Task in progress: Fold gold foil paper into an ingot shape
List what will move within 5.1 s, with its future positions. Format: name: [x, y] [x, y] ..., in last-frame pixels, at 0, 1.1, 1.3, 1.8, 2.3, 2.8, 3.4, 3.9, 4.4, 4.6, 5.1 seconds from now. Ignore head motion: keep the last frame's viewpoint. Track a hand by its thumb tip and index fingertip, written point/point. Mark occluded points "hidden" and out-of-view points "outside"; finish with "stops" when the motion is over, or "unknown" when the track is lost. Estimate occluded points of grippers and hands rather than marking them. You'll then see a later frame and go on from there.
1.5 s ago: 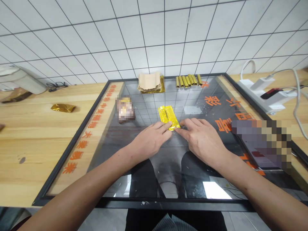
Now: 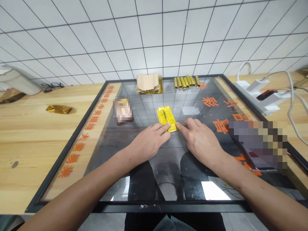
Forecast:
left hand: [161, 138]/[167, 138] [160, 141]/[165, 136] [159, 140]/[165, 135] [162, 140]/[168, 133] [161, 139]/[169, 132] [159, 140]/[166, 134] [158, 138]/[165, 136] [162, 140]/[165, 135] [167, 142]/[171, 138] [167, 142]/[172, 138] [167, 142]/[174, 135]
right hand: [188, 132]/[178, 125] [179, 135]/[170, 130] [179, 136]/[170, 129] [178, 136]/[171, 129] [180, 136]/[172, 129] [180, 136]/[173, 129] [181, 135]/[172, 130] [183, 135]/[172, 130] [182, 134]/[172, 130] [187, 132]/[175, 129] [187, 131]/[177, 126]

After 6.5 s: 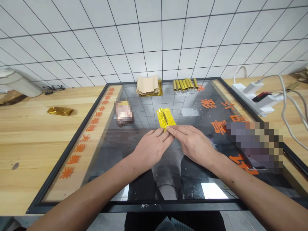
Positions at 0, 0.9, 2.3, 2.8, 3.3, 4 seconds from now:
left hand: [167, 144]/[175, 135] [163, 142]/[167, 135] [161, 138]/[168, 131] [162, 140]/[169, 133] [162, 139]/[165, 136] [162, 137]/[164, 137]
right hand: [182, 136]/[168, 129] [183, 138]/[168, 131] [178, 137]/[167, 133] [183, 135]/[171, 132] stops

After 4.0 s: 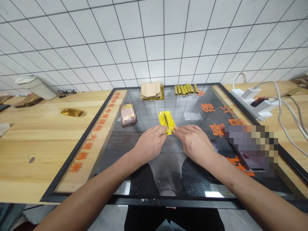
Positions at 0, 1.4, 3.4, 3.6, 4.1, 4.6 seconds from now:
left hand: [162, 138]/[165, 138] [166, 141]/[174, 135] unknown
right hand: [182, 136]/[172, 134] [186, 132]/[175, 126] [171, 138]/[164, 124] [171, 138]/[164, 125] [175, 140]/[165, 127] [176, 139]/[166, 133]

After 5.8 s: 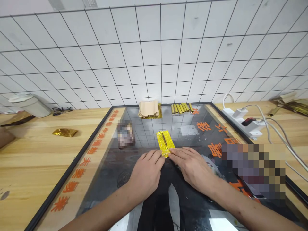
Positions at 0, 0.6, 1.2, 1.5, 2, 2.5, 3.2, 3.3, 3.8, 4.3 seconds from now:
folded gold foil paper: [166, 142] [170, 146] [169, 148] [172, 148] [169, 148] stops
left hand: [157, 166]/[165, 159] [161, 166]/[173, 160] [162, 157]/[170, 153] [160, 154]/[168, 149] [178, 178]/[181, 168] [178, 178]/[182, 169] [178, 176]/[179, 164] [178, 176]/[179, 163] [177, 176]/[176, 162] [176, 175]/[175, 162]
right hand: [179, 160]/[167, 156] [186, 155]/[176, 154] [183, 154]/[179, 155] [188, 146]/[183, 143] [184, 147]/[182, 146] [183, 148]/[179, 147] [188, 150]/[181, 149] [188, 151]/[181, 151] [181, 160]/[174, 158] [187, 155]/[181, 157]

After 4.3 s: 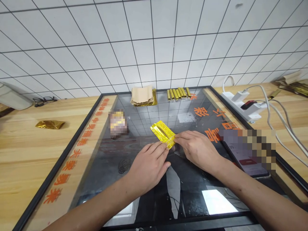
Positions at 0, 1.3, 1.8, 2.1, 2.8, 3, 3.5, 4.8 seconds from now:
folded gold foil paper: [163, 134] [164, 134] [164, 134] [163, 134] [165, 134] [165, 136] [165, 144] [164, 152]
left hand: [171, 162]/[170, 150] [169, 162]/[169, 152] [170, 162]/[170, 152] [169, 163]/[171, 153] [156, 141]/[157, 129] [155, 140]/[157, 128] [162, 134]/[163, 132] [161, 142]/[171, 140]
right hand: [183, 142]/[177, 145] [183, 142]/[175, 142] [182, 143]/[175, 142] [178, 146]/[170, 144] [179, 145]/[176, 148] [179, 145]/[176, 148] [181, 144]/[174, 145] [183, 142]/[172, 142]

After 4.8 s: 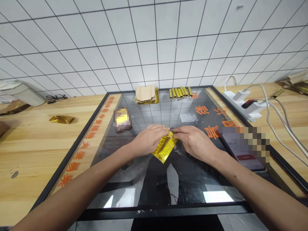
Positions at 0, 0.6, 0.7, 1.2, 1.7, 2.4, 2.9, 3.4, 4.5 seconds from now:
folded gold foil paper: [165, 146] [167, 141] stops
left hand: [161, 137]/[172, 136] [161, 136]/[162, 134] [162, 136]/[162, 134] [161, 138]/[165, 133] [162, 139]/[166, 135] [163, 140]/[166, 136] [163, 140]/[166, 137] [163, 141]/[166, 136] [151, 138]/[160, 134]
right hand: [183, 138]/[173, 137] [179, 136]/[167, 129] [178, 136]/[166, 130] [177, 137]/[166, 132] [177, 137]/[165, 132] [178, 135]/[166, 127] [182, 131]/[170, 123] [178, 134]/[167, 127] [174, 137]/[162, 132]

